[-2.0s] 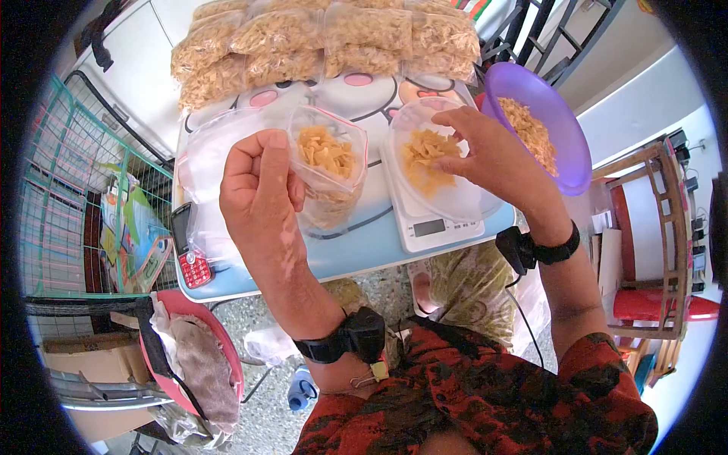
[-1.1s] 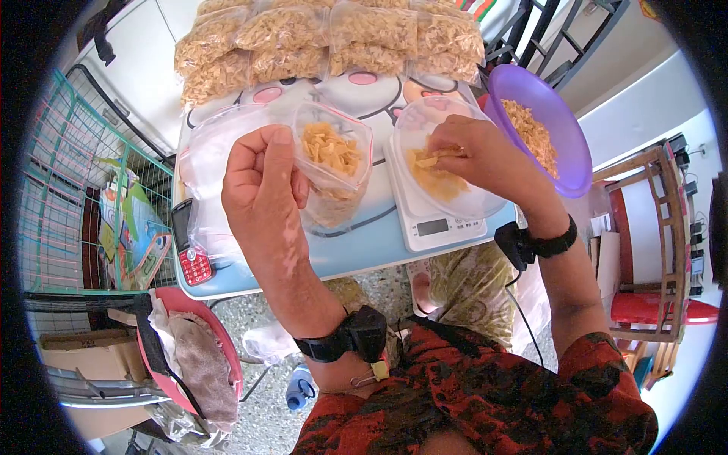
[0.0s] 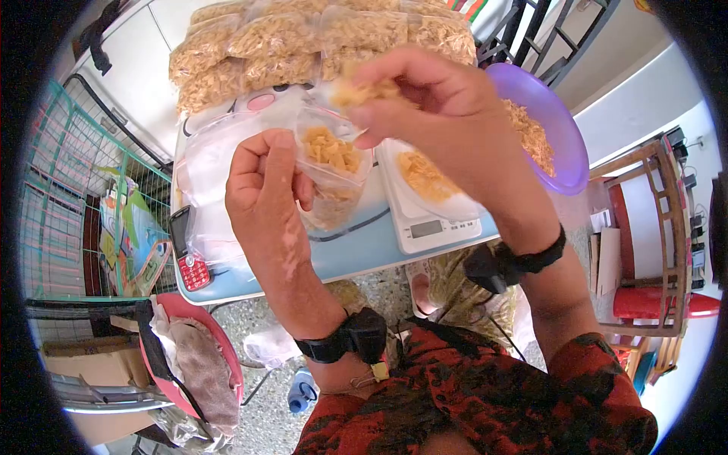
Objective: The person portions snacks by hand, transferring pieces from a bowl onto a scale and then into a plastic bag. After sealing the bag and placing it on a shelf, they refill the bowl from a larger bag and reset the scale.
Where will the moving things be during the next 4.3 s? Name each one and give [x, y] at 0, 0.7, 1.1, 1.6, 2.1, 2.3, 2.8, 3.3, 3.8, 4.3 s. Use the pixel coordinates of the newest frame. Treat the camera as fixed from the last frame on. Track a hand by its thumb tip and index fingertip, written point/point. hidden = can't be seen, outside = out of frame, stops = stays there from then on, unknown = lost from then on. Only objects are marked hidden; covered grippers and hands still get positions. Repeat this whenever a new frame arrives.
clear zip bag of snacks: [332, 171] [313, 193] [314, 196] [314, 193] [305, 176] [311, 176] [311, 181] [315, 171] [322, 167] [324, 169]
handful of yellow snack strips: [364, 93] [311, 146] [309, 152] hidden hidden hidden hidden hidden hidden hidden
handful of yellow snack strips: [421, 172] [421, 172] [421, 172] [421, 172] [421, 172] [421, 172] [421, 172] [421, 172] [428, 167] [432, 159]
left hand: [280, 132]/[287, 137] [266, 143]/[271, 143] [266, 141]/[271, 145] [267, 139]/[271, 141] [252, 142]/[258, 149] [252, 143]/[256, 149] [273, 139]/[275, 142] [257, 140]/[262, 146] [267, 134]/[272, 138] [267, 135]/[271, 140]
right hand: [366, 110]/[355, 97] [311, 157]/[319, 140] [317, 162]/[310, 144] [314, 159]/[312, 151] [350, 182]/[354, 166] [367, 168]/[365, 155] [355, 202]/[322, 182] [451, 151]/[434, 115] [441, 177]/[421, 153] [439, 176]/[426, 139]

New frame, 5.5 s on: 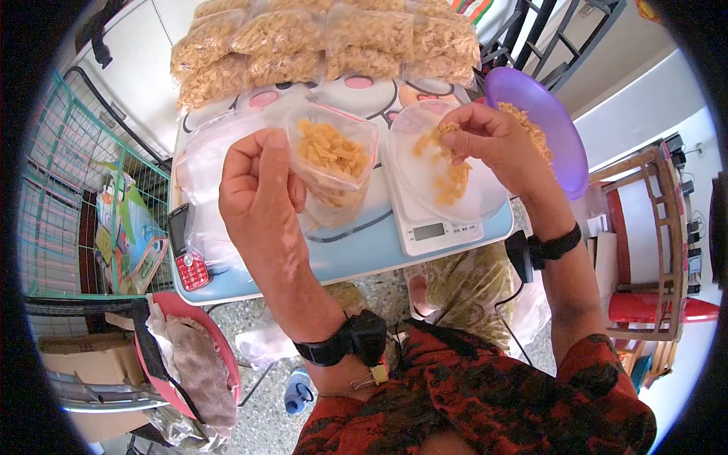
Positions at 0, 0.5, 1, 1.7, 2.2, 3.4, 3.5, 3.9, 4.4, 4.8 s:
handful of yellow snack strips: [447, 138] [435, 100] [335, 141] hidden hidden hidden hidden hidden hidden hidden
small clump of yellow snack strips: [452, 183] [452, 183] [452, 183] [452, 183] [452, 183] [452, 183] [452, 183] [436, 173] [435, 169] [428, 172]
right hand: [448, 140]/[445, 135] [450, 92]/[439, 88] [346, 145]/[341, 126] [355, 134]/[352, 127] [428, 143]/[419, 140] [453, 174]/[443, 146] [463, 189]/[446, 152] [453, 178]/[437, 142] [446, 184]/[437, 146] [434, 186]/[424, 161]

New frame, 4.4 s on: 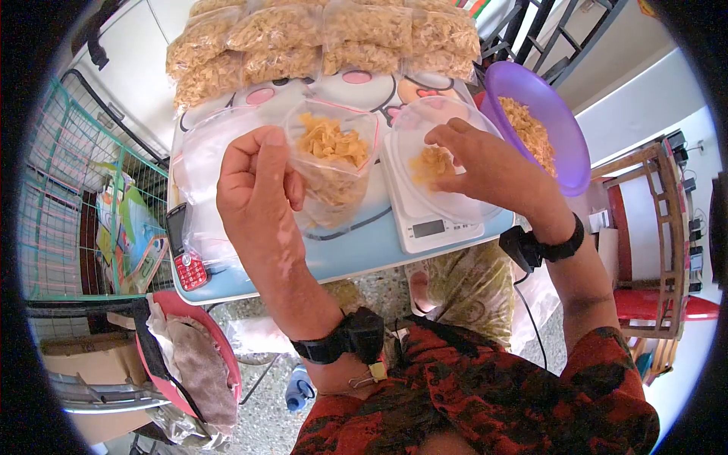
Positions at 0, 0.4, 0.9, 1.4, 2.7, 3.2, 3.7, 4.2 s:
clear zip bag of snacks: [333, 164] [333, 162] [332, 163] [335, 162] [323, 175] [325, 184] [330, 163] [341, 157]
small clump of yellow snack strips: [433, 165] [426, 169] [422, 181] [450, 150] hidden hidden hidden hidden
pinch of yellow snack bits: hidden hidden hidden [428, 179] [428, 179] [428, 179] [428, 179] [438, 160]
right hand: [445, 180]/[436, 141] [433, 182]/[423, 156] [433, 180]/[431, 172] [454, 147]/[448, 141] [334, 133]/[320, 120] [355, 174]/[332, 164] [453, 190]/[439, 165] [442, 168]/[437, 152]

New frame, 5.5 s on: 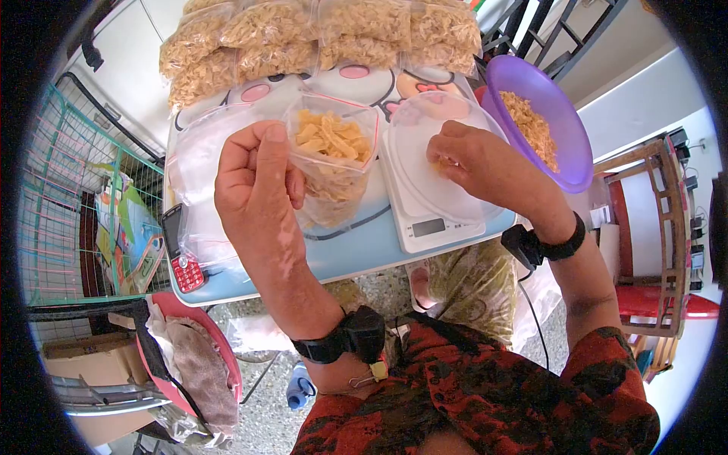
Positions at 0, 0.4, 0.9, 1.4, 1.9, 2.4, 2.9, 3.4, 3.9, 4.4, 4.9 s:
clear zip bag of snacks: [332, 158] [327, 161] [336, 159] [326, 167] [329, 163] [327, 182] [308, 169] [310, 169] [313, 173] [318, 172] [329, 179]
pinch of yellow snack bits: [440, 164] [449, 163] [409, 96] hidden hidden hidden hidden hidden hidden hidden hidden
left hand: [275, 122]/[277, 129] [268, 128]/[271, 133] [281, 125]/[285, 130] [270, 127]/[278, 132] [273, 126]/[279, 132] [280, 127]/[285, 133] [253, 130]/[261, 136] [254, 131]/[259, 137] [261, 130]/[265, 134] [266, 128]/[272, 134] [234, 155]/[243, 155]
right hand: [448, 166]/[447, 157] [449, 164]/[449, 159] [424, 91]/[420, 84] [377, 130]/[349, 124] [395, 145]/[368, 135] [348, 162]/[326, 144] [372, 172]/[349, 160] [357, 180]/[354, 164] [349, 184]/[333, 160] [354, 181]/[332, 154] [442, 235]/[459, 121]

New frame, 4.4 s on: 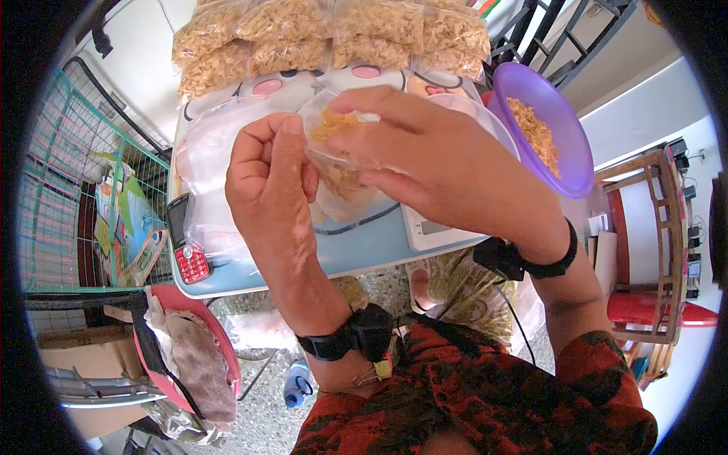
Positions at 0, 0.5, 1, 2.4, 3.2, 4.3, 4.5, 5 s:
clear zip bag of snacks: [339, 163] [355, 168] [537, 343] [605, 316] [595, 386] [547, 384] [555, 384] [565, 388]
left hand: [291, 116]/[295, 123] [264, 136]/[271, 139] [531, 387]/[510, 353] [602, 376]/[611, 363] [596, 392]/[600, 393] [558, 364]/[553, 361] [560, 366]/[553, 353] [580, 361]/[571, 359]
right hand: [375, 173]/[356, 145] [459, 227]/[483, 119] [473, 381]/[520, 223] [544, 349]/[590, 263] [609, 363]/[621, 317] [572, 362]/[582, 346] [590, 353]/[594, 339] [593, 358]/[604, 338]

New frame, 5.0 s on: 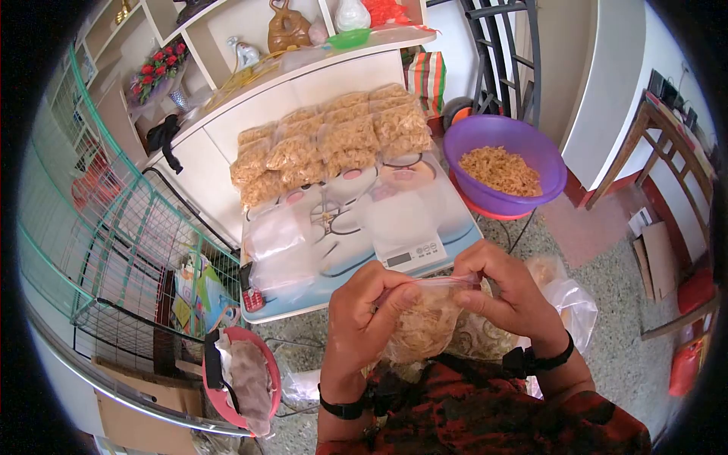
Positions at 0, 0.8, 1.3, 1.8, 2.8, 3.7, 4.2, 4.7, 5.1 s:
clear zip bag of snacks: [425, 318] [437, 320] [449, 324] [436, 273] [473, 90] [391, 57] [375, 70] [369, 82] [376, 80]
left hand: [417, 288]/[410, 288] [438, 289]/[430, 282] [446, 303]/[442, 290] [418, 268]/[412, 261] [330, 238]/[330, 238] [338, 250]/[336, 249] stops
right hand: [458, 296]/[464, 278] [461, 286]/[466, 271] [460, 294]/[471, 282] [444, 311]/[462, 225] [485, 83]/[466, 84] [390, 69]/[396, 53] [385, 79]/[378, 60] [381, 87]/[371, 66] [388, 82]/[393, 58]

